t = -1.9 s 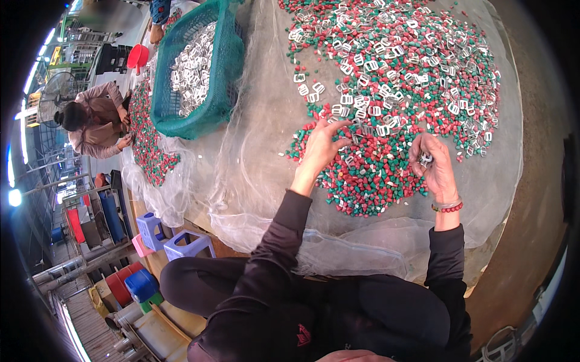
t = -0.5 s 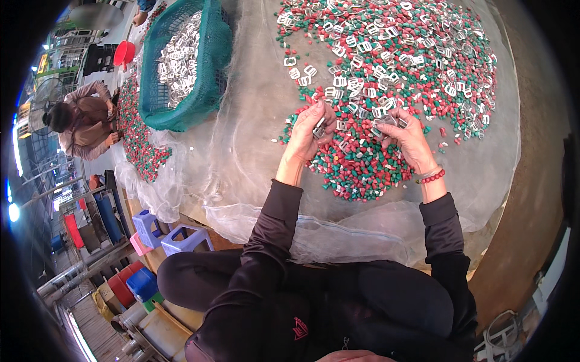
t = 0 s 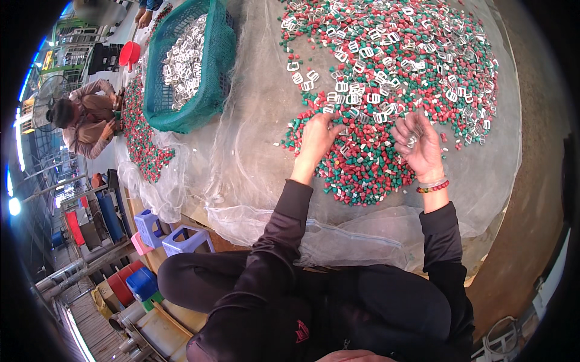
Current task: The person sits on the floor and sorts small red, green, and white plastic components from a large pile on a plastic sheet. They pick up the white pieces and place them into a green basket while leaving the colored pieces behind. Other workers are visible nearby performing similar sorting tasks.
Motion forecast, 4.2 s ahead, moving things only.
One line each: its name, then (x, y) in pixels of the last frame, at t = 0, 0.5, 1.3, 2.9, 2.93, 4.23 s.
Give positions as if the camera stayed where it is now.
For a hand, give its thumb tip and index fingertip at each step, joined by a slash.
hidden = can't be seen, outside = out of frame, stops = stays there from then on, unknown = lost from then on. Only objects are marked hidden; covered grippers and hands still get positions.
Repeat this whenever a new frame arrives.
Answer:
bunch of silvery white buckles: (412, 141) (402, 129) (388, 114) (411, 133) (410, 131) hidden
bunch of silvery white buckles: hidden hidden (329, 107) hidden hidden (298, 112)
left hand: (344, 127)/(336, 120) (334, 125)/(323, 122) (341, 107)/(339, 109) (353, 124)/(347, 119) (352, 121)/(346, 115) (300, 88)/(303, 85)
right hand: (416, 112)/(415, 130) (372, 118)/(381, 110) (373, 113)/(372, 110) (404, 117)/(397, 112) (403, 113)/(396, 111) (368, 126)/(373, 124)

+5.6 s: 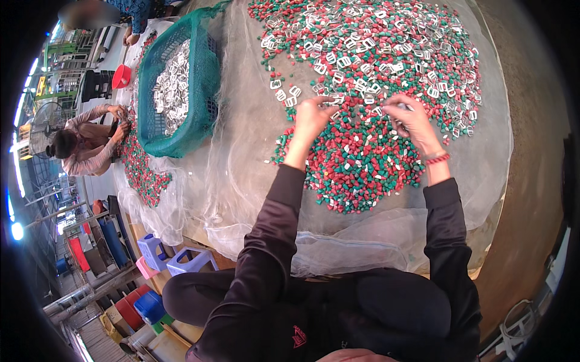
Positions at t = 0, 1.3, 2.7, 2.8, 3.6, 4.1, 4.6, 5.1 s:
bunch of silvery white buckles: (404, 110) (406, 126) hidden hidden hidden hidden hidden hidden
bunch of silvery white buckles: hidden hidden hidden hidden (384, 143) (425, 124) (403, 127) (383, 131)
left hand: (337, 109)/(330, 100) (322, 124)/(331, 118) (272, 93)/(277, 83) (286, 96)/(289, 89) (375, 132)/(374, 132) (322, 112)/(319, 99) (305, 113)/(311, 103) (324, 117)/(320, 122)
right hand: (390, 111)/(386, 109) (405, 117)/(397, 104) (397, 105)/(391, 92) (400, 110)/(394, 98) (389, 137)/(386, 127) (435, 113)/(420, 98) (362, 115)/(369, 108) (383, 126)/(376, 137)

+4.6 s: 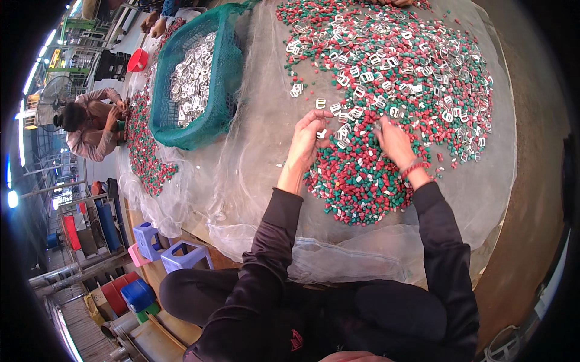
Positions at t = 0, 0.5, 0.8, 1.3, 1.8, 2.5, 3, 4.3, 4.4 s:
bunch of silvery white buckles: (417, 147) (397, 149) (411, 150) (404, 149) (397, 149) (396, 163) (395, 171) hidden hidden
bunch of silvery white buckles: (321, 134) (318, 142) (317, 147) hidden hidden hidden hidden (328, 132) (331, 127)
left hand: (326, 122)/(331, 113) (342, 129)/(337, 132) (322, 125)/(329, 130) (346, 133)/(341, 134) (389, 147)/(386, 141) (373, 148)/(374, 148) (377, 149)/(380, 144) (332, 114)/(336, 121) (340, 110)/(343, 111)
right hand: (377, 130)/(384, 125) (398, 144)/(390, 154) (414, 142)/(401, 136) (385, 135)/(384, 130) (399, 134)/(396, 133) (394, 147)/(392, 150) (390, 154)/(388, 157) (379, 128)/(381, 125) (374, 144)/(377, 149)

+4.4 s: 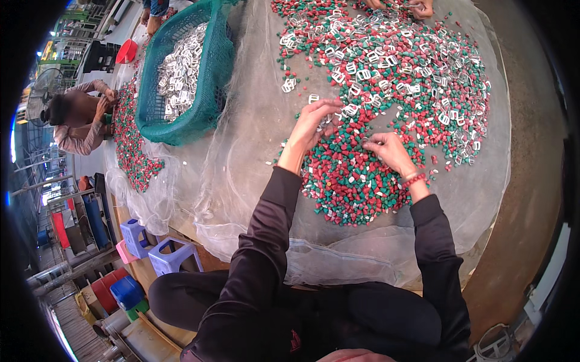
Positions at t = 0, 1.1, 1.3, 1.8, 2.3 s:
bunch of silvery white buckles: (324, 125) hidden hidden (324, 113) hidden
left hand: (334, 107)/(337, 109) (338, 108)/(335, 104) (335, 112)/(327, 104) (322, 96)/(333, 90) (351, 116)/(344, 120)
right hand: (368, 143)/(371, 148) (382, 148)/(383, 149) (425, 137)/(412, 152) (372, 128)/(370, 117) (376, 148)/(378, 134)

